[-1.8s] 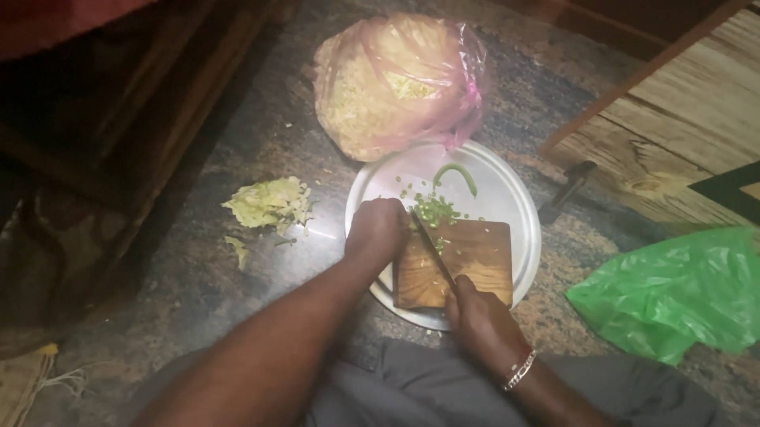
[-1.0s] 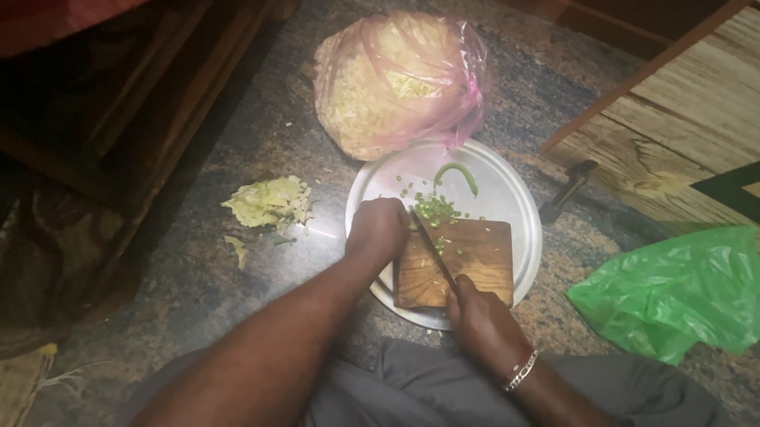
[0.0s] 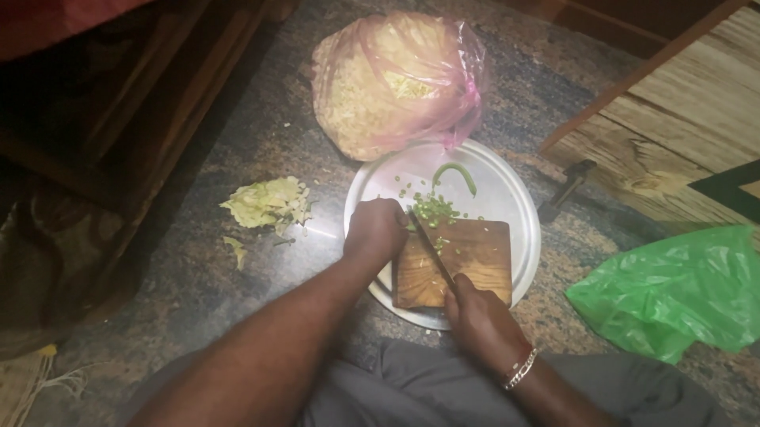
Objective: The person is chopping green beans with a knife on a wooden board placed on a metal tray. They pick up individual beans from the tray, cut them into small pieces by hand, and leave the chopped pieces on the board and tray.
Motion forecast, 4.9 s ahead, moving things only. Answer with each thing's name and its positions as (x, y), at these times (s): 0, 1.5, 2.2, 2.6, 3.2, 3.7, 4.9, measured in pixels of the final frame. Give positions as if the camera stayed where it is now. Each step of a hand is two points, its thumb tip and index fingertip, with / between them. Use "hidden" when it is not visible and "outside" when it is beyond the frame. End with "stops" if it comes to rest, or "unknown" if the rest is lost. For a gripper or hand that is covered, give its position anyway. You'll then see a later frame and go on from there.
right hand: (449, 296)/(458, 291) (445, 293)/(454, 282) (447, 293)/(456, 279) (443, 293)/(452, 275) (449, 294)/(458, 284) (448, 296)/(455, 280) (444, 292)/(451, 281)

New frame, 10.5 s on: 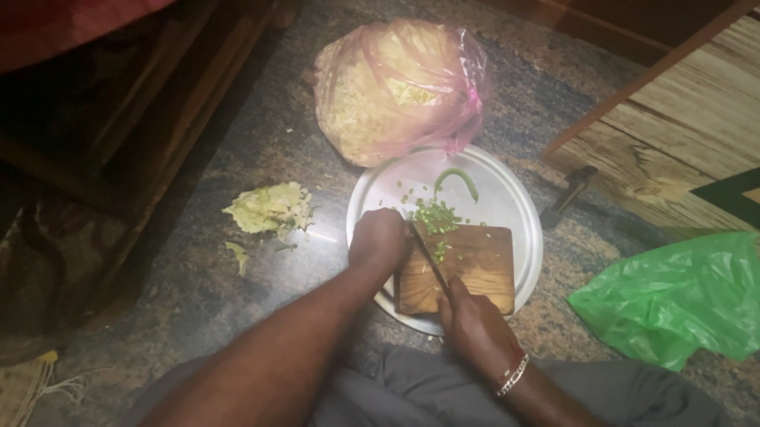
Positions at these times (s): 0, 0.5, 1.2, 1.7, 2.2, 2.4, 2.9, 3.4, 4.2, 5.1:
kitchen knife with black handle: (439, 275) (437, 275) (449, 266) (459, 269) (469, 276) (465, 280) (491, 281) (496, 304) (509, 297) (507, 283)
long curved green bean: (461, 172) (461, 172) (461, 172) (461, 172) (461, 172) (461, 172) (461, 172) (461, 172) (476, 182) (447, 306)
left hand: (404, 233)/(399, 234) (405, 236)/(399, 235) (270, 216)/(262, 197) (268, 202)/(261, 188) (332, 188)/(333, 181) (372, 221)/(397, 197) (385, 251)/(395, 225) (436, 221)/(455, 205) (473, 192)/(468, 172) (457, 309)/(489, 256)
right hand: (443, 302)/(452, 282) (441, 297)/(451, 281) (460, 294)/(473, 291) (464, 291)/(481, 289) (472, 299)/(488, 290) (470, 304)/(489, 298) (497, 309)/(516, 294) (507, 336)/(525, 325) (519, 324)/(533, 306) (513, 309)/(533, 298)

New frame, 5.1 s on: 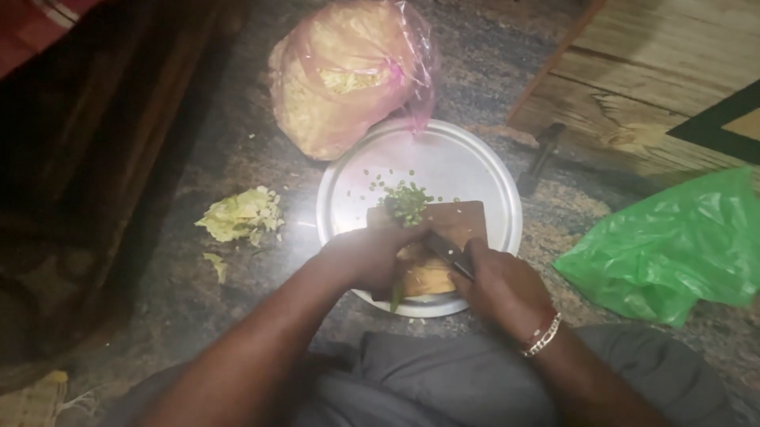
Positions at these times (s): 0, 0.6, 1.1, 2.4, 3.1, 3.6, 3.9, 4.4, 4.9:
kitchen knife with black handle: (446, 250) (456, 252) (461, 250) (461, 259) (441, 260) (432, 255) (422, 251) (398, 268) (397, 267)
long curved green bean: (398, 282) (395, 274) (393, 254) (367, 225) (349, 223) (345, 228) (342, 235) (342, 243) (347, 251)
left hand: (394, 283)/(426, 225) (376, 297)/(415, 215) (380, 273)/(408, 204) (346, 235)/(362, 191) (329, 246)/(336, 223) (329, 266)/(332, 233) (327, 266)/(334, 236) (339, 257)/(332, 239) (341, 236)/(342, 226)
right hand: (454, 276)/(474, 261) (460, 282)/(483, 262) (472, 280)/(487, 256) (478, 285)/(482, 270) (462, 283)/(470, 279) (442, 281)/(453, 264) (432, 277)/(444, 280) (408, 292)/(421, 287) (410, 294)/(422, 289)

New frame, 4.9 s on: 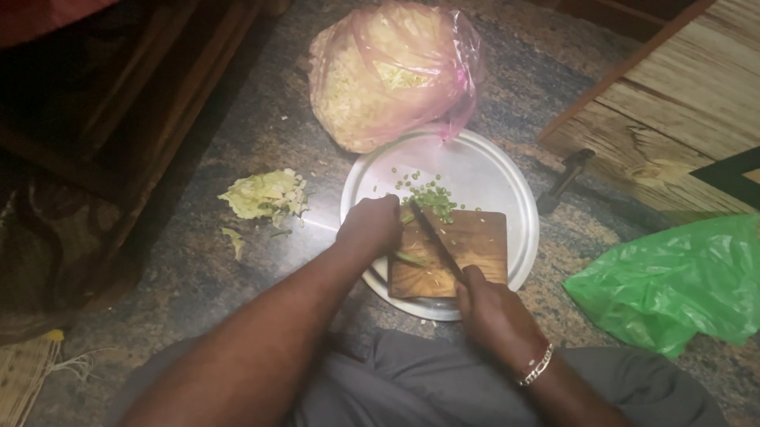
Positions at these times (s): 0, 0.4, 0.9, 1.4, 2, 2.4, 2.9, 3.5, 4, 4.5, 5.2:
kitchen knife with black handle: (449, 261) (447, 263) (440, 258) (470, 251) (473, 257) (471, 256) (475, 252) (470, 250) (458, 256) (453, 261) (442, 254)
long curved green bean: (398, 240) (399, 240) (399, 236) (399, 236) (412, 219) (414, 221) hidden hidden (403, 224) (405, 239) (404, 235)
left hand: (394, 224)/(394, 215) (391, 219)/(395, 214) (396, 225)/(391, 214) (397, 226)/(390, 208) (415, 215)/(427, 203) (415, 221)/(414, 217) (294, 174)/(292, 174) (409, 190)/(392, 183) (396, 222)/(394, 207) (396, 217)/(390, 212) (392, 224)/(389, 215)
right hand: (460, 288)/(470, 286) (457, 291)/(469, 287) (449, 284)/(460, 285) (476, 271)/(479, 281) (486, 267)/(474, 285) (484, 265)/(470, 282) (486, 261)/(474, 278) (476, 273)/(481, 277) (467, 278)/(474, 280) (462, 289)/(474, 287) (446, 274)/(456, 267)

